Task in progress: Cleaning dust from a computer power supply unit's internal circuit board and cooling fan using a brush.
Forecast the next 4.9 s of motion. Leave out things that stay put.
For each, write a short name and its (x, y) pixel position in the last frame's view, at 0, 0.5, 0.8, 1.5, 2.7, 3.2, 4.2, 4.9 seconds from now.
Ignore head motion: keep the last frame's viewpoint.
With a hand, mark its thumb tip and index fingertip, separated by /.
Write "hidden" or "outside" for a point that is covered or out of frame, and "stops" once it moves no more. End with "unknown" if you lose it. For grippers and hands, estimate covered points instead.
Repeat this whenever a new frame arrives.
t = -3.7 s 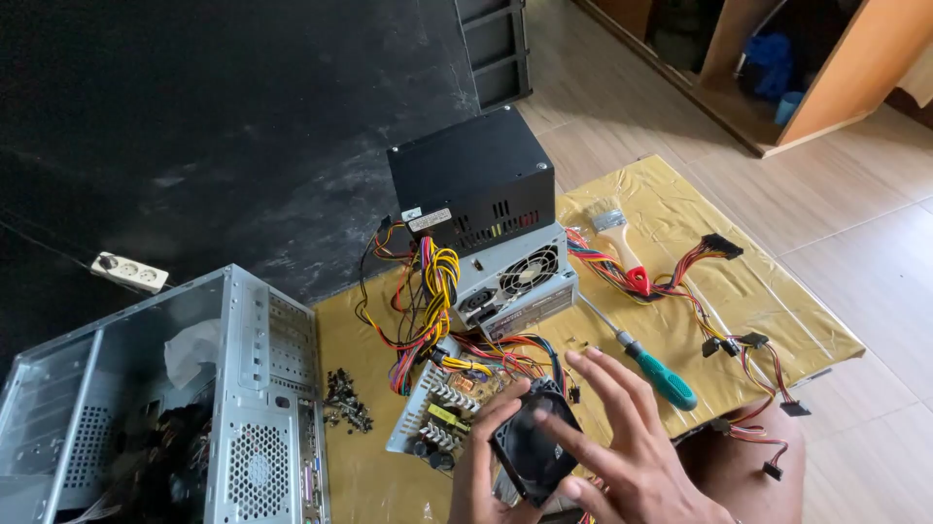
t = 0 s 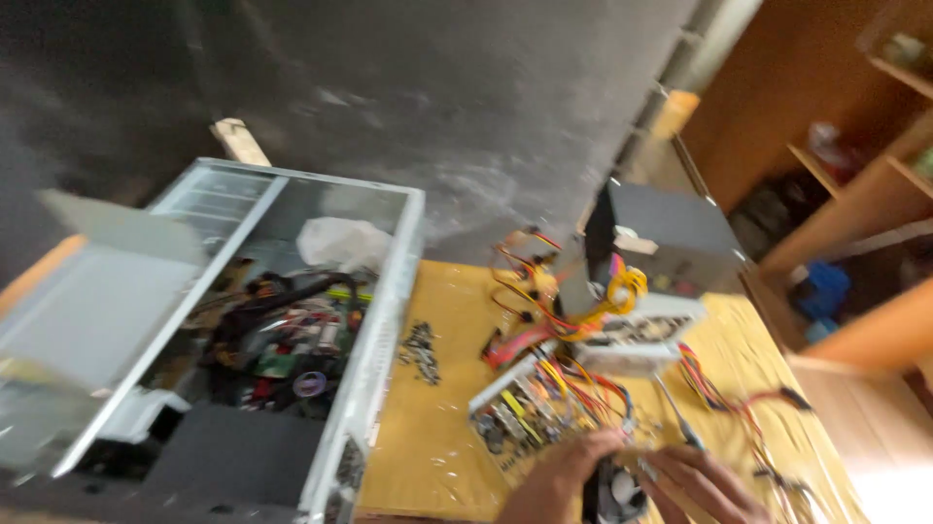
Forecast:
small black cooling fan: (617, 491) (611, 486) (618, 483) (617, 478) (607, 457) (612, 458) (615, 454) (617, 447)
wooden paintbrush with red tip: (674, 492) (668, 521) (699, 497) (717, 486) (665, 480) (649, 506) (630, 489) (784, 509)
left hand: (625, 511)/(623, 444) outside/(619, 445) (628, 522)/(617, 441) (619, 510)/(607, 434) (613, 495)/(586, 416) (620, 500)/(589, 422) (586, 475)/(580, 426) (637, 475)/(564, 382)
right hand: (659, 501)/(646, 479) (647, 523)/(613, 500) (636, 508)/(637, 499) (636, 489)/(639, 493) (660, 462)/(650, 470) (622, 478)/(628, 473) (636, 484)/(627, 491) (712, 497)/(690, 478)

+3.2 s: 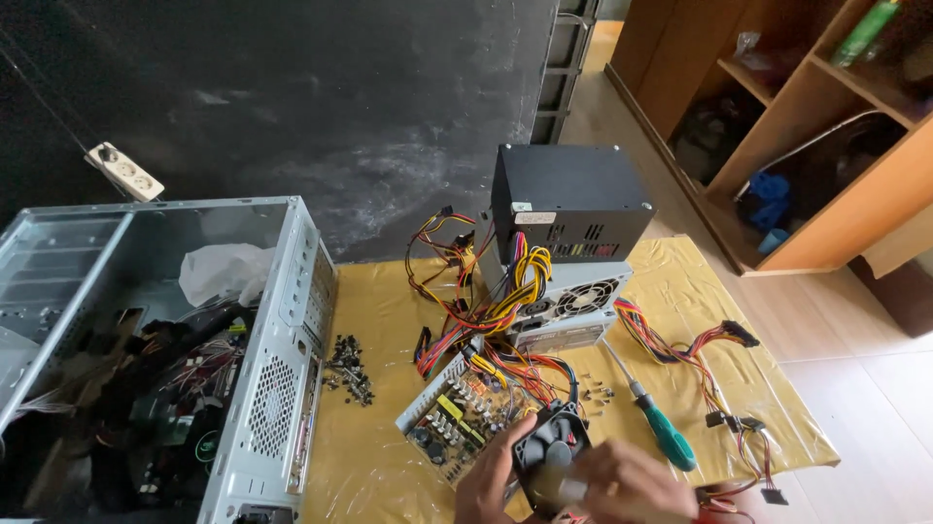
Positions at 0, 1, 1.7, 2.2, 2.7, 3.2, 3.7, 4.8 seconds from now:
small black cooling fan: (553, 456) (553, 453) (547, 454) (521, 444) (540, 478) (551, 485) (547, 486) (486, 425)
wooden paintbrush with red tip: (598, 498) (560, 505) (716, 486) (667, 490) (673, 454) (663, 408) (647, 443) (697, 508)
left hand: (564, 502)/(526, 420) (524, 484)/(515, 429) (565, 487)/(489, 387) (513, 457)/(501, 372) (517, 455)/(516, 423) (531, 481)/(546, 417) (511, 487)/(537, 406) (460, 435)/(484, 393)
right hand: (576, 463)/(580, 456) (577, 483)/(572, 489) (657, 478)/(636, 457) (595, 496)/(576, 470) (616, 465)/(595, 444) (617, 446)/(597, 436) (604, 497)/(584, 481) (620, 508)/(608, 470)

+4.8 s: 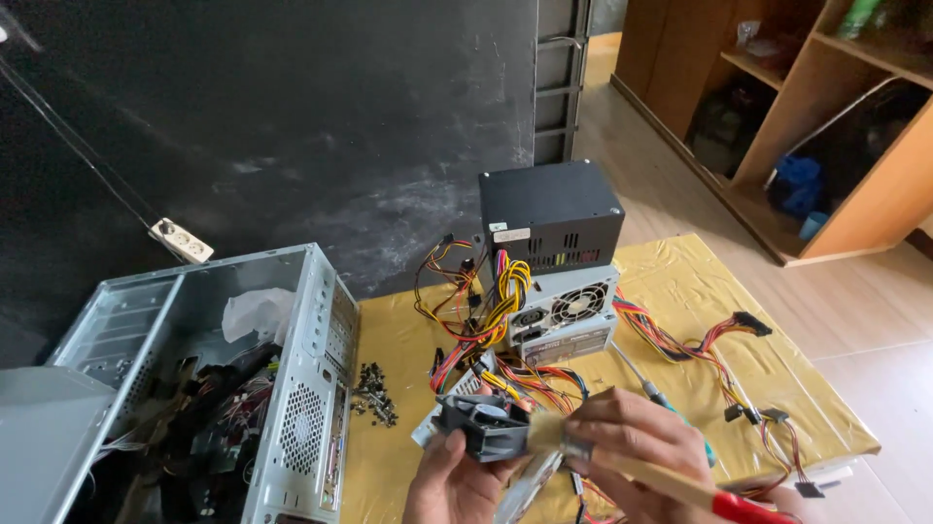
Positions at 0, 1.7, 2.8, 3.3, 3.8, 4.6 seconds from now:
small black cooling fan: (485, 426) hidden (543, 464) (540, 473) (518, 452) (449, 411)
wooden paintbrush with red tip: (641, 470) (624, 494) (627, 465) (614, 472) (748, 394) (712, 351)
right hand: (571, 475)/(566, 445) (535, 458)/(536, 461) (570, 464)/(562, 439) (555, 459)/(549, 440) (694, 402)/(702, 372) (728, 369)/(742, 354)

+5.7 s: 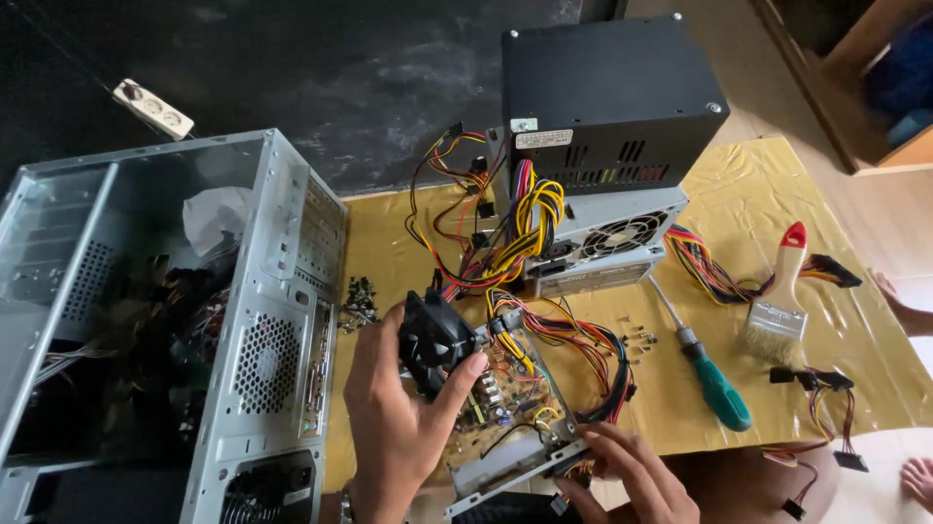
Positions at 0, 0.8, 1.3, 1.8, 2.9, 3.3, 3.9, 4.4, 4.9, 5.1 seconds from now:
small black cooling fan: (436, 346) (461, 351) (492, 309) (486, 298) stops
power supply circuit board with wires: (496, 400) (495, 409) (495, 409) (495, 409) (495, 409) (493, 404) (460, 423) (524, 387) (576, 358) (567, 362)
grey metal power supply tray: (503, 437) (493, 441) (493, 441) (493, 441) (477, 421) (484, 427) (501, 426) (472, 474) stops
left hand: (477, 357)/(411, 308) (504, 375)/(436, 301) (525, 332)/(468, 311) (503, 325)/(461, 335) outside/(469, 483) (454, 435)/(412, 376) (455, 424)/(419, 385) (564, 376)/(523, 355) (495, 433)/(457, 368) (487, 423)/(485, 370)
right hand: (557, 470)/(587, 433) (648, 490)/(628, 457) (640, 492)/(650, 460) (626, 509)/(640, 473) (579, 466)/(583, 428) (577, 469)/(576, 428) (585, 477)/(579, 440) (529, 487)/(547, 423) (652, 387)/(624, 381) (642, 389)/(620, 396)

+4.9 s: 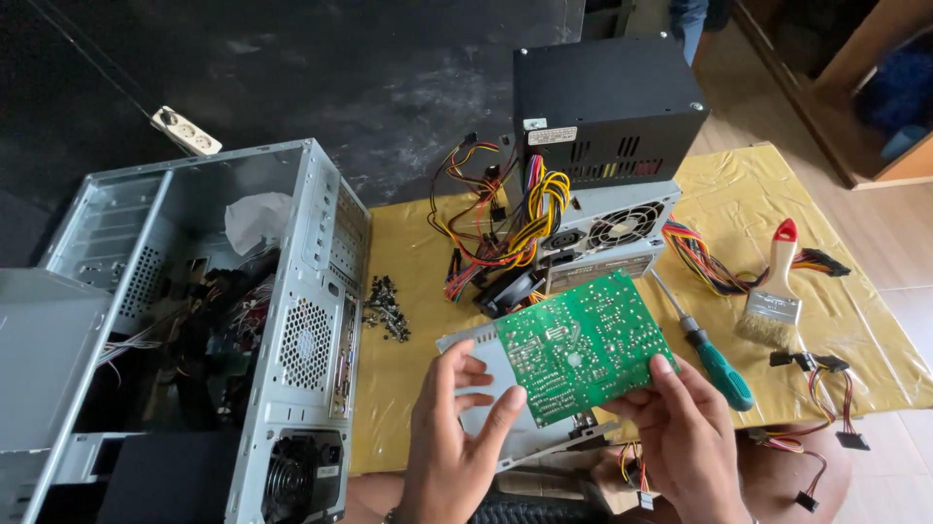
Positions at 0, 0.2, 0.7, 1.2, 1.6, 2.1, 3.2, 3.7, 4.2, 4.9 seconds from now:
wooden paintbrush with red tip: (776, 285) (776, 285) (776, 285) (763, 281) (830, 349) (679, 344) (600, 478) (658, 380) (674, 340) (676, 440)
power supply circuit board with wires: (586, 346) (577, 352) (551, 370) (569, 368) (567, 366) (577, 369) (569, 363) (571, 363) (579, 366) (569, 368)
left hand: (515, 394)/(477, 343) (507, 389)/(502, 350) (524, 380)/(515, 329) (530, 400)/(530, 328) (554, 419)/(537, 329) (573, 440)/(532, 333) (515, 381)/(522, 346) (564, 415)/(542, 363) (567, 454)/(533, 343) (544, 410)/(538, 345)
right hand: (657, 362)/(631, 359) (648, 366)/(627, 373) (667, 371)/(663, 390) (740, 304)/(768, 305) (747, 337)/(783, 332) (630, 352)/(620, 335) (635, 469)/(592, 440) (634, 395)/(611, 363) (606, 367)/(596, 358) (632, 420)/(620, 393)

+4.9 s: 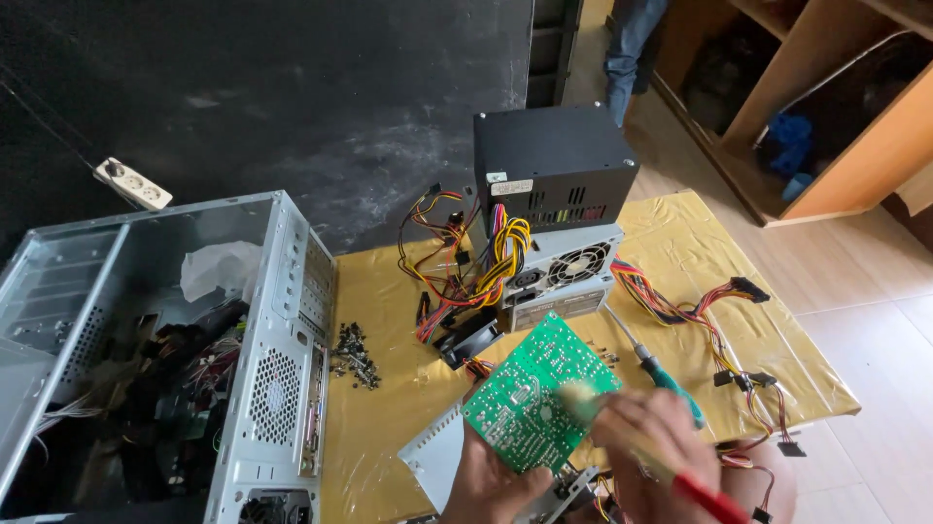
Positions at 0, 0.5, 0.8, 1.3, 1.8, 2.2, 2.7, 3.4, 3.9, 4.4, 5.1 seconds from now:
wooden paintbrush with red tip: (646, 450) (611, 357) (601, 386) (562, 482) (553, 452) (565, 481) (612, 374) (569, 458) (695, 342) (678, 341) (622, 462)
power supply circuit board with wires: (541, 396) (538, 399) (535, 398) (539, 382) (540, 388) (533, 383) (529, 396) (523, 375) (530, 404) (534, 399) (475, 445)
left hand: (524, 434)/(513, 373) (547, 467)/(501, 372) (547, 470)/(504, 373) (506, 451)/(510, 401) (453, 421)/(497, 409) (502, 426)/(494, 375) (516, 425)/(495, 369) (512, 431)/(494, 370) (496, 433)/(486, 373) (507, 414)/(485, 368) (464, 469)/(438, 390)
right hand: (606, 435)/(593, 410) (564, 381)/(548, 368) (613, 435)/(546, 393) (550, 489)/(542, 454) (538, 438)/(520, 414) (562, 458)/(537, 425) (599, 379)/(572, 364) (591, 432)/(539, 409) (650, 357)/(643, 351) (662, 362)/(649, 350) (581, 463)/(523, 478)

